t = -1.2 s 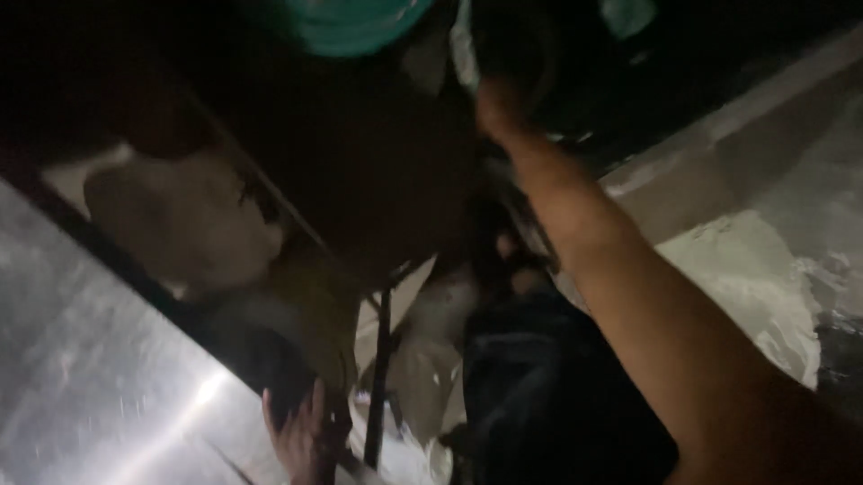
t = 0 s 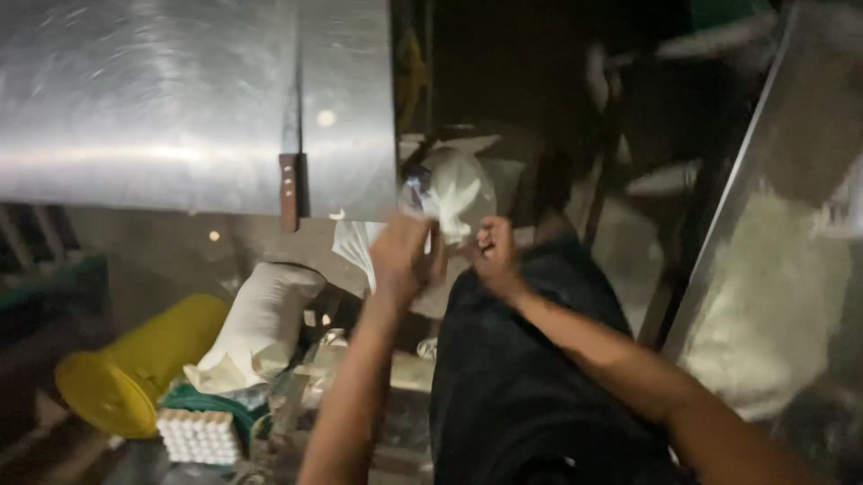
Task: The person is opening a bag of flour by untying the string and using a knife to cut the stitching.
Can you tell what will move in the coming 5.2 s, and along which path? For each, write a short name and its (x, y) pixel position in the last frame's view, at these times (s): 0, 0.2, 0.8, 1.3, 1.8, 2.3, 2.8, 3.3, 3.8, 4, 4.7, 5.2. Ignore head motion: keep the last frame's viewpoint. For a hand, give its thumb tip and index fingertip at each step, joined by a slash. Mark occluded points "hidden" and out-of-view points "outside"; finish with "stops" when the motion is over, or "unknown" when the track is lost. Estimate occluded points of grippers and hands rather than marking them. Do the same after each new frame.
white printed flour sack: (438, 205) (424, 262) (405, 293) (387, 282) (394, 282) (421, 292) (416, 265) (395, 242) (425, 186) (436, 159) (438, 141) (452, 123)
left hand: (435, 227)/(433, 215) (417, 308)/(397, 284) (301, 288)/(298, 280) (363, 356)/(348, 325) (329, 364)/(326, 347) (334, 327)/(338, 318) (328, 311)/(345, 314) (339, 288)/(357, 304) (383, 191)/(385, 220) (392, 151)/(396, 180) (385, 128)/(385, 154) (368, 119)/(372, 137)
right hand: (455, 252)/(481, 227) (443, 278)/(453, 256) (480, 324)/(488, 326) (378, 374)/(365, 344) (428, 365)/(417, 344) (449, 241)/(456, 199) (473, 215)/(469, 226) (486, 207)/(487, 222) (547, 195)/(541, 206) (526, 197)/(523, 208) (535, 140)/(534, 150) (546, 175)/(545, 179)

